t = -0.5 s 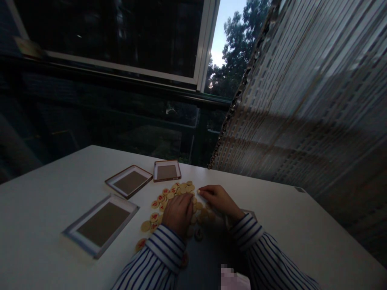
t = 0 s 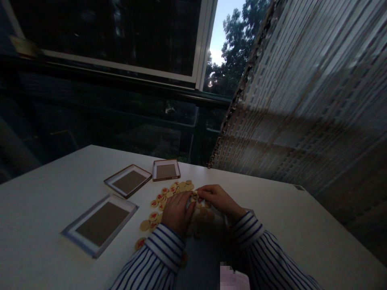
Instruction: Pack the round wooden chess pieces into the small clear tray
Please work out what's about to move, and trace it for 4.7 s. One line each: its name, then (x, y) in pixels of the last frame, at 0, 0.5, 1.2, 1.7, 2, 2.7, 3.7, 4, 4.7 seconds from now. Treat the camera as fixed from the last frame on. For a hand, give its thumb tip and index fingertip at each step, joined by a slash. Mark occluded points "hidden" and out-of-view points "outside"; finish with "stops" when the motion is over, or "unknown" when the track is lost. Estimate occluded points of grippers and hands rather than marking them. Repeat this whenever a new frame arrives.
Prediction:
round wooden chess piece with black character: (193, 197) (194, 197) (194, 198) (202, 202) (207, 208) (230, 206) (227, 209) stops
left hand: (193, 202)/(192, 193) (194, 201)/(194, 194) (194, 202)/(194, 195) (201, 207)/(201, 199) (207, 211)/(206, 203) (228, 212)/(228, 202) (227, 216)/(220, 205) (228, 214)/(223, 208) (229, 213)/(227, 208)
right hand: (198, 192)/(194, 195) (198, 193)/(193, 196) (200, 193)/(195, 195) (219, 195)/(212, 194) (229, 200)/(222, 198) (245, 200)/(236, 198) (234, 207)/(228, 205) (234, 207)/(227, 205) (232, 209)/(229, 209)

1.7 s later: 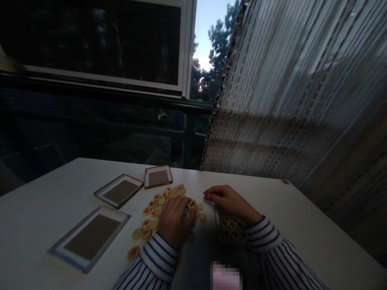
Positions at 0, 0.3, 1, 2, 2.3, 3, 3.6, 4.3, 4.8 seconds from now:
round wooden chess piece with black character: (192, 205) (197, 209) (218, 205) (216, 208) stops
left hand: (192, 209)/(191, 201) (197, 212)/(196, 205) (217, 211)/(217, 202) (217, 215)/(211, 206) (218, 213)/(213, 208) (218, 212)/(216, 207) (219, 213)/(214, 208) (216, 210)/(213, 207) (215, 210)/(213, 206)
right hand: (207, 196)/(202, 195) (217, 199)/(211, 198) (231, 198)/(223, 197) (222, 206)/(217, 205) (222, 206)/(216, 205) (221, 208)/(219, 208) (220, 208)/(216, 207) (222, 209)/(214, 207) (218, 215)/(212, 206)

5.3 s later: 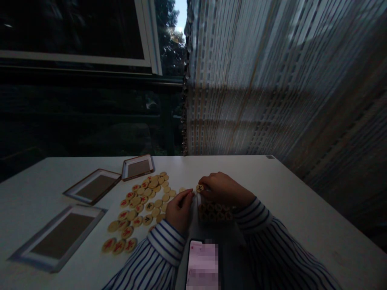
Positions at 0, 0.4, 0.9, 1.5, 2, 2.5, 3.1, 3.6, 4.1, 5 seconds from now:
round wooden chess piece: hidden hidden hidden hidden hidden hidden hidden hidden (181, 189) (167, 187)
left hand: (193, 194)/(193, 190) (192, 195)/(193, 192) (192, 196)/(193, 192) (191, 195)/(193, 192) (192, 196)/(193, 192) (179, 186)/(180, 182) (163, 191)/(165, 184) (164, 192)/(167, 184) (164, 192)/(167, 185) (169, 192)/(166, 185)
right hand: (202, 191)/(200, 186) (205, 195)/(205, 193) (204, 196)/(205, 195) (204, 196)/(206, 197) (205, 196)/(206, 197) (205, 180)/(205, 182) (190, 185)/(188, 183) (183, 190)/(181, 189) (183, 190)/(181, 189) (168, 186)/(167, 185)

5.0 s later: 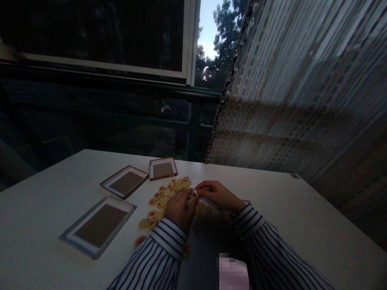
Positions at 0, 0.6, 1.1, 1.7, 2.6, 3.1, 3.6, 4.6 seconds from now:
round wooden chess piece: (194, 193) (195, 194) (194, 191) (197, 187) (203, 192) hidden hidden hidden
left hand: (195, 199)/(192, 191) (195, 198)/(194, 190) (192, 194)/(192, 189) (184, 189)/(184, 185) (185, 206)/(187, 203) (186, 205)/(186, 201) (185, 205)/(185, 204) (180, 187)/(179, 184)
right hand: (198, 193)/(195, 192) (198, 192)/(194, 190) (198, 192)/(192, 188) (197, 192)/(197, 185) (202, 193)/(204, 189) (198, 188)/(198, 181) (194, 191)/(193, 185) (190, 192)/(188, 186)

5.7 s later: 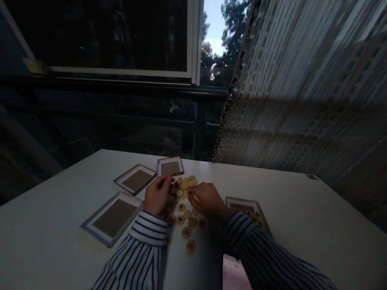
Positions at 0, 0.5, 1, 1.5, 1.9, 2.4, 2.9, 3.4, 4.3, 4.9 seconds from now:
left hand: (172, 177)/(172, 177) (164, 181)/(165, 177) (166, 182)/(169, 178) (168, 184)/(171, 179) (172, 186)/(175, 181) (178, 189)/(178, 181) (179, 189)/(180, 182) (181, 190)/(181, 183) (176, 189)/(178, 184) (179, 196)/(182, 192)
right hand: (190, 198)/(189, 194) (189, 203)/(190, 203) (191, 185)/(189, 183) (186, 188)/(185, 186) (186, 183)/(184, 181) (180, 181)/(178, 184) (181, 183)/(179, 182) (183, 189)/(179, 185) (200, 187)/(204, 185) (200, 185)/(203, 183)

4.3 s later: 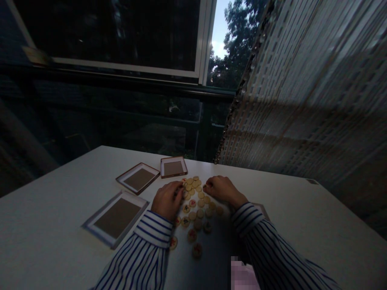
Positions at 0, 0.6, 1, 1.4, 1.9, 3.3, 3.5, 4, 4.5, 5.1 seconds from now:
left hand: (182, 190)/(184, 185) (184, 197)/(187, 193) (185, 196)/(188, 194) (186, 190)/(186, 186) (182, 183)/(183, 182) (179, 182)/(179, 183) (176, 181)/(175, 181) (176, 182)/(175, 182) (180, 185)/(180, 184) (184, 189)/(184, 187)
right hand: (205, 189)/(208, 187) (205, 186)/(207, 184) (202, 186)/(204, 183) (204, 178)/(203, 178) (202, 177)/(199, 177) (196, 196)/(195, 192) (197, 198)/(196, 194) (195, 200)/(195, 197) (204, 194)/(202, 191) (201, 197)/(201, 193)

